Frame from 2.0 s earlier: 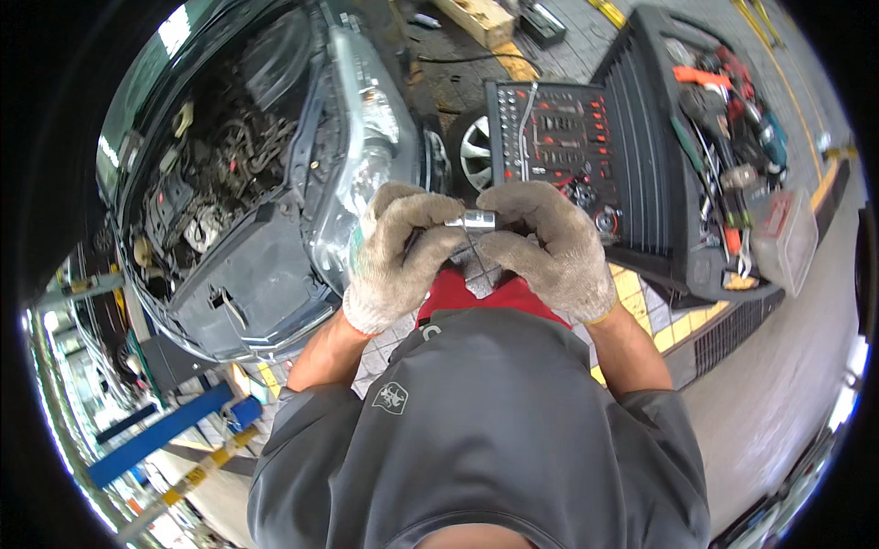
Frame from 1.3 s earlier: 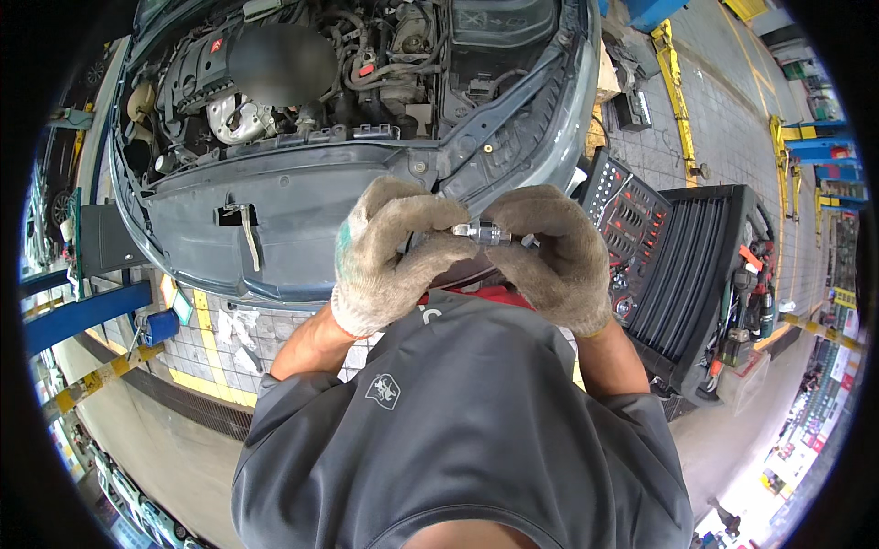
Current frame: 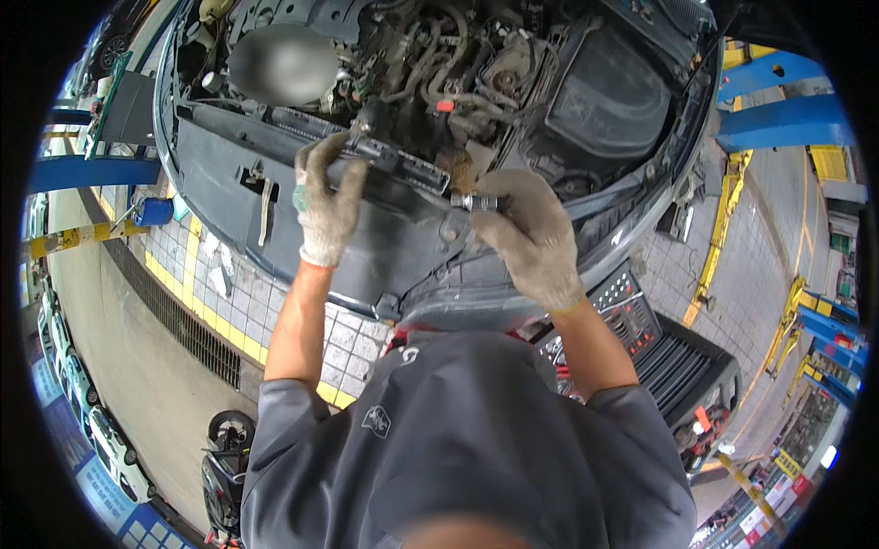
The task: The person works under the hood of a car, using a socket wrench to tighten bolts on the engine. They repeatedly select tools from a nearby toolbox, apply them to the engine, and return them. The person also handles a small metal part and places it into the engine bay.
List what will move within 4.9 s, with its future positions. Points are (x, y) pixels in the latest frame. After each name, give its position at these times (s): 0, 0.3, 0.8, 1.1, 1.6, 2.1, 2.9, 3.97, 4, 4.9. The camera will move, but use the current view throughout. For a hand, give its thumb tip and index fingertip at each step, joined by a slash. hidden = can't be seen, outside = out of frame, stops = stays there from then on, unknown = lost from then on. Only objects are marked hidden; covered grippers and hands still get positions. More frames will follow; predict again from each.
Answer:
small chrome socket: (474, 202) (497, 42) hidden hidden hidden hidden hidden hidden hidden hidden
left hand: (364, 164)/(342, 138) (338, 148)/(329, 137) (328, 157)/(327, 152) (318, 165)/(319, 158) (309, 185)/(306, 171) (317, 182)/(308, 166) (308, 186)/(305, 173) (315, 127)/(301, 125) (314, 126)/(299, 124) (456, 300)/(460, 281)
right hand: (479, 212)/(483, 183) (495, 47)/(500, 46) (481, 31)/(483, 24) (483, 35)/(484, 28) (486, 38)/(485, 33) (485, 39)/(484, 36) (489, 40)/(487, 39) (551, 271)/(562, 248) (542, 297)/(553, 278) (593, 425)/(590, 423)

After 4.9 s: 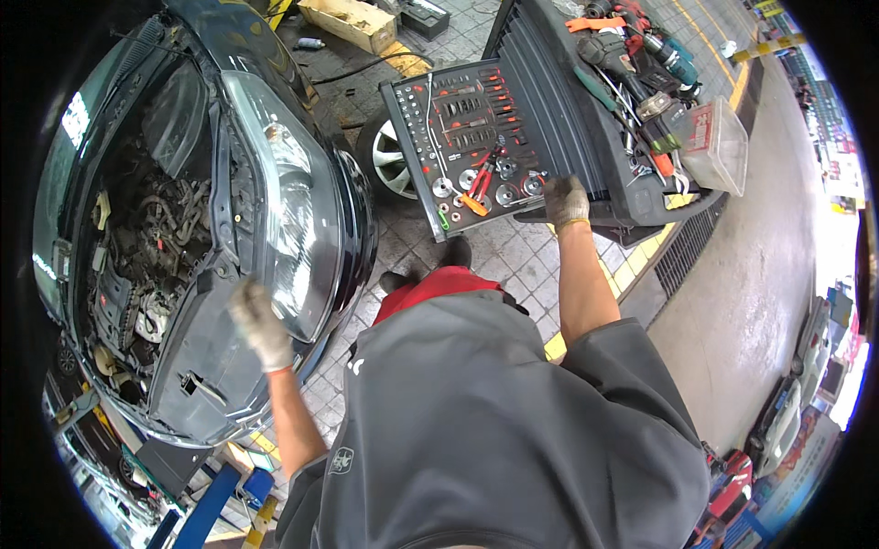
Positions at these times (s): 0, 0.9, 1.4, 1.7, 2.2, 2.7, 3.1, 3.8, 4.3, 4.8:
tool drawer with red pliers, bits and filter cups: (467, 144) (469, 143) (502, 128) (510, 102) hidden hidden hidden hidden hidden hidden
tool drawer with socket set and wrenches: hidden hidden hidden hidden (502, 115) (474, 131) stops
large black-handled ratchet wrench: hidden hidden hidden hidden (512, 161) (512, 161) (512, 161) (509, 172) (590, 167) (604, 203)
left hand: (253, 292)/(245, 282) (437, 198)/(422, 214) (521, 169)/(507, 178) (560, 132)/(578, 150) (503, 160)/(497, 169) (411, 196)/(414, 198) (433, 181)/(413, 171) (488, 165)/(485, 166) (514, 201)/(512, 175) (519, 198)/(520, 183)
right hand: (568, 172)/(562, 176) (607, 186)/(616, 181) (606, 187)/(614, 181) (607, 180)/(614, 176) (607, 180)/(613, 177) (608, 178)/(614, 175) (610, 178)/(615, 177) (611, 177)/(614, 170) (574, 146)/(551, 174) (604, 173)/(586, 204)

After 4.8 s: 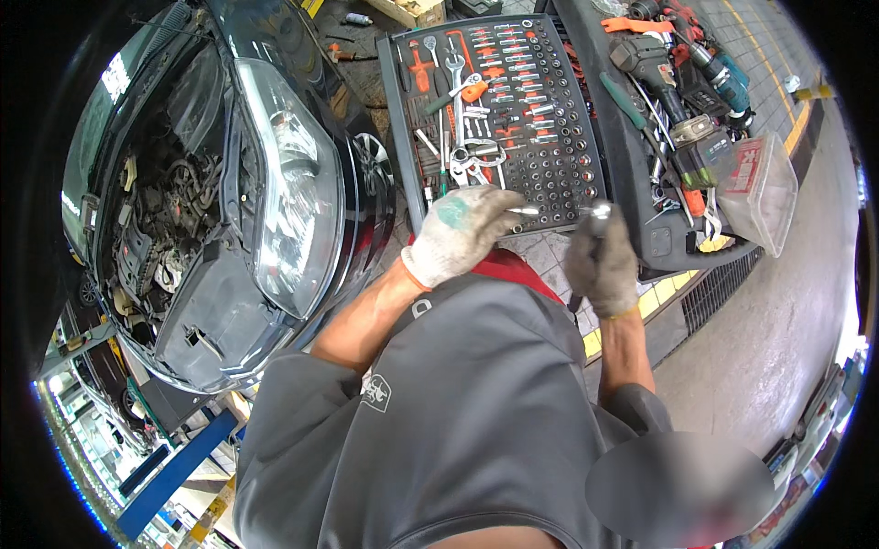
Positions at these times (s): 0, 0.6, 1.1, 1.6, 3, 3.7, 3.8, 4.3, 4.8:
large black-handled ratchet wrench: (588, 250) (663, 259) (662, 256) (663, 254) (663, 256) (539, 260) (528, 263) (512, 291) (523, 304)
long silver combination wrench: (457, 100) (457, 100) (457, 100) (459, 86) (517, 127) stops
green-handled ratchet wrench: (449, 96) (449, 96) (459, 88) (464, 92) (492, 121) (483, 144) (492, 150) (504, 153) (501, 191)
left hand: (508, 219)/(514, 202) (432, 138)/(419, 138) (451, 94)/(433, 96) (472, 110)/(446, 110) (502, 136)/(491, 136) (482, 146)/(473, 144) (486, 151)/(479, 147) (510, 159)/(492, 158) (491, 170)/(483, 164)
right hand: (613, 206)/(586, 237) (695, 227)/(662, 235) (695, 228)/(661, 238) (694, 225)/(659, 239) (693, 234)/(663, 230) (597, 232)/(563, 237) (588, 235)/(554, 239) (579, 269)/(549, 271) (582, 280)/(554, 282)

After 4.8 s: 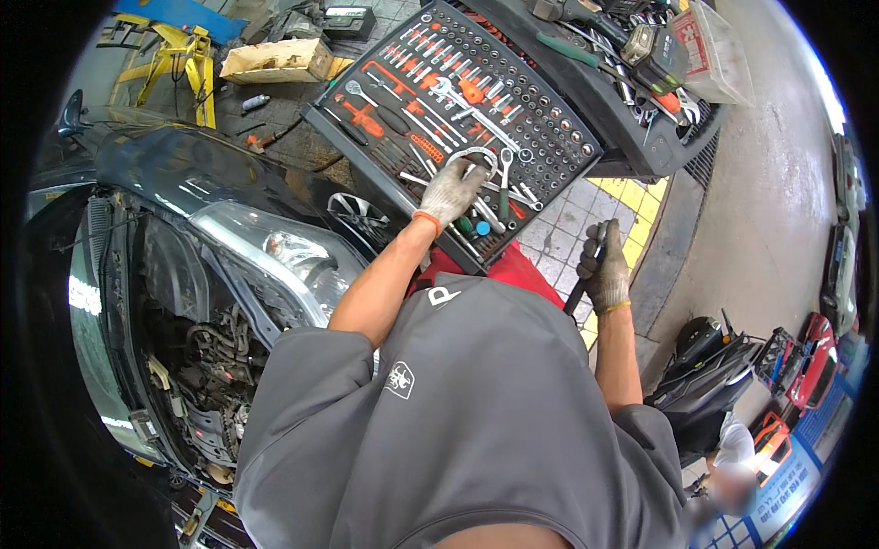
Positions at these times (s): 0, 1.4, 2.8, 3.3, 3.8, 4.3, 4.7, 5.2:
large black-handled ratchet wrench: (586, 272) (582, 288) (593, 290) (592, 278) (590, 283) (595, 276) (595, 256) (551, 286)
short chrome socket extension: hidden hidden hidden (436, 125) (437, 128) (405, 123) (453, 186) (528, 278)
left hand: (483, 169)/(469, 167) (480, 196)/(463, 167) (436, 138)/(435, 131) (444, 153)/(436, 133) (448, 151)/(440, 137) (413, 130)/(414, 111) (477, 203)/(454, 171) (528, 293)/(538, 261)
right hand: (614, 219)/(592, 233) (607, 236)/(586, 248) (619, 242)/(597, 252) (614, 230)/(594, 243) (612, 239)/(592, 251) (612, 227)/(586, 236) (611, 216)/(573, 208) (558, 277)/(524, 238)

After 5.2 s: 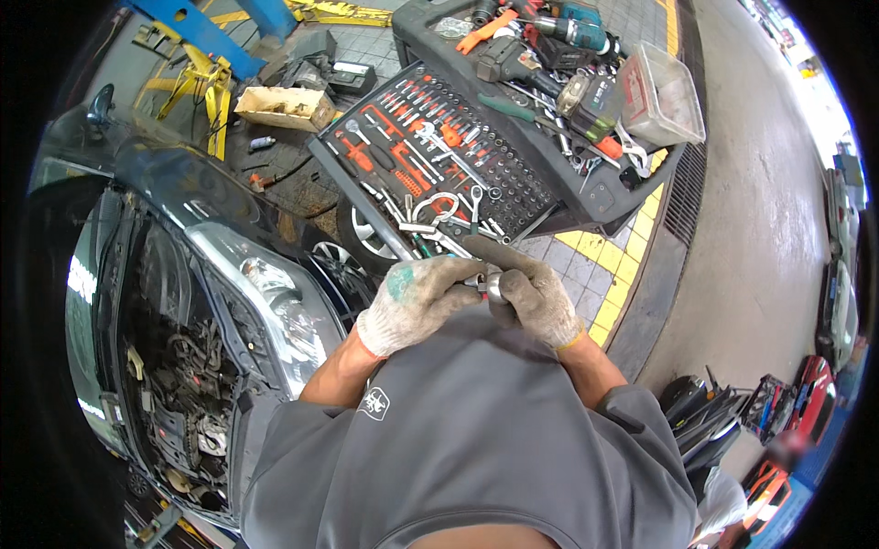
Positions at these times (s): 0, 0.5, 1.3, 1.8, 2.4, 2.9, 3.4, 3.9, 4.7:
large black-handled ratchet wrench: (496, 290) (507, 303) (327, 371) (180, 376) hidden hidden hidden hidden hidden
short chrome socket extension: (475, 283) (489, 304) (314, 380) (181, 379) hidden hidden hidden hidden hidden
left hand: (476, 298)/(486, 268) (491, 324)/(492, 293) (308, 399)/(320, 380) (192, 383)/(177, 374) (219, 431)/(214, 435) (228, 442)/(230, 446) stops
right hand: (500, 277)/(474, 247) (502, 291)/(471, 268) (323, 368)/(308, 360) (184, 393)/(187, 373) (147, 332)/(149, 317) (159, 329)/(161, 321) (164, 329)/(166, 317) (171, 319)/(171, 313) (173, 324)/(173, 318)

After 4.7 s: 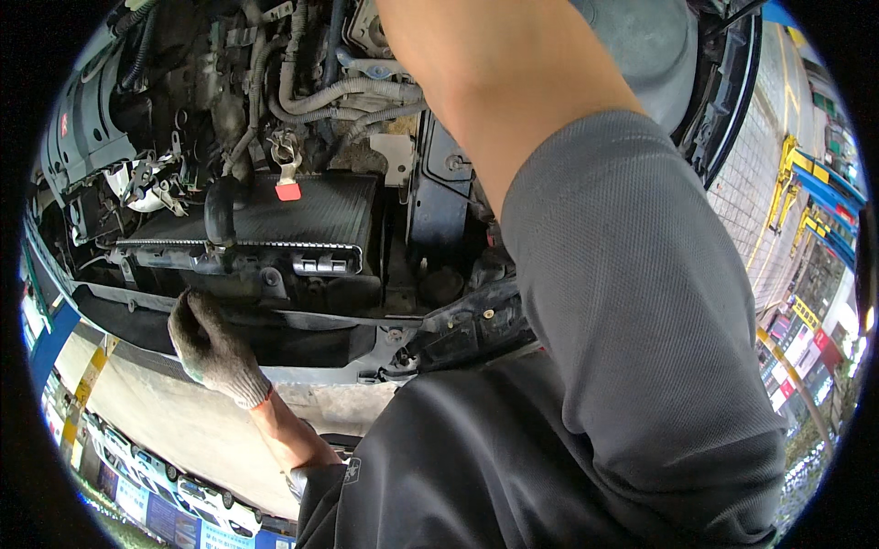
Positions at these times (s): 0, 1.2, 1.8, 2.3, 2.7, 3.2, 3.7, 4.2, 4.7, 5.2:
left hand: (193, 297)/(185, 293) (199, 287)/(188, 275) outside outside outside outside outside (164, 285)/(151, 276) (162, 304)/(165, 306) (163, 302)/(166, 305)

